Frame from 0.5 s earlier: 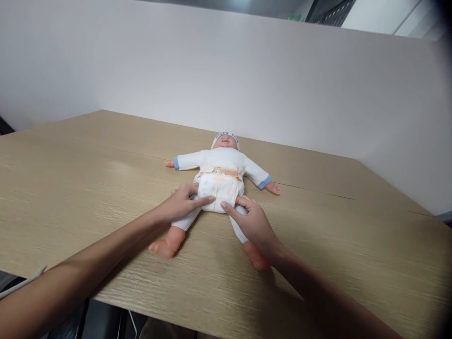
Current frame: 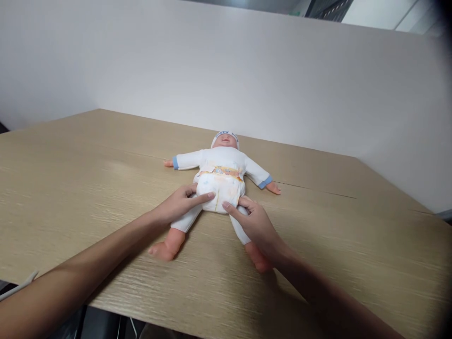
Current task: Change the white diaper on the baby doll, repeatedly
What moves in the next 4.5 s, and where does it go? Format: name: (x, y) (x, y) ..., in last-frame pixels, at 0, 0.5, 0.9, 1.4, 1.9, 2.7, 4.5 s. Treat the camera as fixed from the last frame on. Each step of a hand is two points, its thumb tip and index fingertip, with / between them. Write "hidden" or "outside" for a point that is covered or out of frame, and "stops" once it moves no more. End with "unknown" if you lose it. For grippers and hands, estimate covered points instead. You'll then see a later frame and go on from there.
baby doll in white clothes: (220, 183) (220, 183) (220, 183) (220, 183) (220, 183) (219, 185) outside
white diaper with orange trim: (219, 190) (219, 190) (219, 191) (219, 191) (219, 190) (219, 190) outside
left hand: (216, 193)/(215, 199) (210, 189)/(212, 191) (208, 190)/(206, 189) (206, 193)/(204, 187) (194, 175)/(190, 174) (203, 165)/(191, 164) outside
right hand: (225, 201)/(221, 201) (228, 199)/(227, 199) (231, 203)/(237, 205) (233, 203)/(237, 202) (260, 185)/(260, 185) (247, 173)/(251, 175) outside

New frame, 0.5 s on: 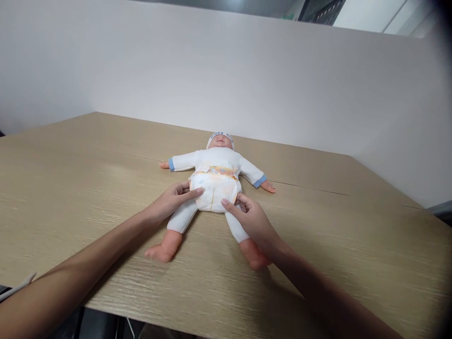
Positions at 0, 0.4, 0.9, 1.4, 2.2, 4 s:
baby doll in white clothes: (215, 183) (215, 183) (215, 183) (215, 183) (215, 185) outside
white diaper with orange trim: (215, 190) (214, 191) (214, 190) (214, 190) (214, 190) outside
left hand: (205, 189)/(206, 191) (202, 190)/(201, 189) (200, 192)/(199, 187) (189, 176)/(185, 174) (198, 166)/(187, 165) outside
right hand: (222, 198)/(221, 199) (225, 202)/(231, 204) (228, 202)/(231, 201) (254, 184)/(254, 184) (242, 173)/(246, 175) outside

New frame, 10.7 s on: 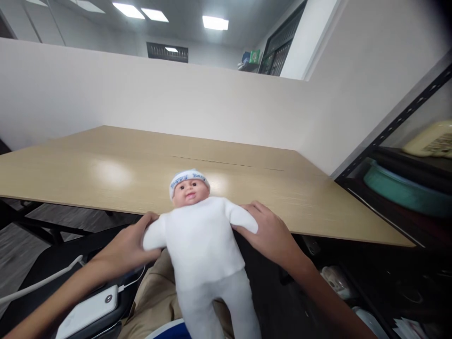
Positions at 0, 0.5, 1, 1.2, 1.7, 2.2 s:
baby doll in white clothes: (207, 264) (205, 211) (204, 188) (203, 181) (203, 167) (204, 164)
left hand: (157, 248)/(162, 226) (180, 191)/(178, 187) (184, 175)/(177, 171) (184, 169)/(178, 166) (186, 157)/(181, 153) (187, 155)/(181, 152)
right hand: (235, 222)/(236, 215) (232, 195)/(239, 196) (226, 178)/(232, 179) (224, 172)/(229, 174) (220, 160)/(225, 161) (221, 157)/(224, 159)

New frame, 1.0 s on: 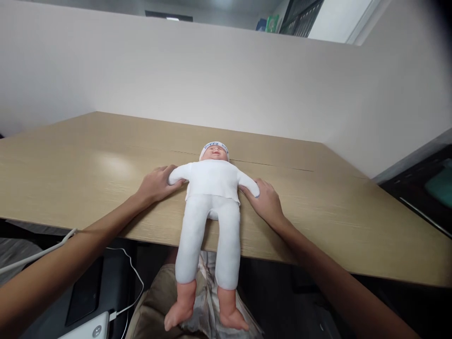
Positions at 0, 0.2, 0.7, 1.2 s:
baby doll in white clothes: (212, 198) (211, 187) (210, 166) (211, 162)
left hand: (186, 180)/(178, 173) (187, 171)/(179, 166) (189, 153)/(183, 147) (190, 150)/(184, 146)
right hand: (242, 185)/(248, 185) (239, 176)/(245, 176) (233, 157)/(239, 158) (233, 154)/(237, 155)

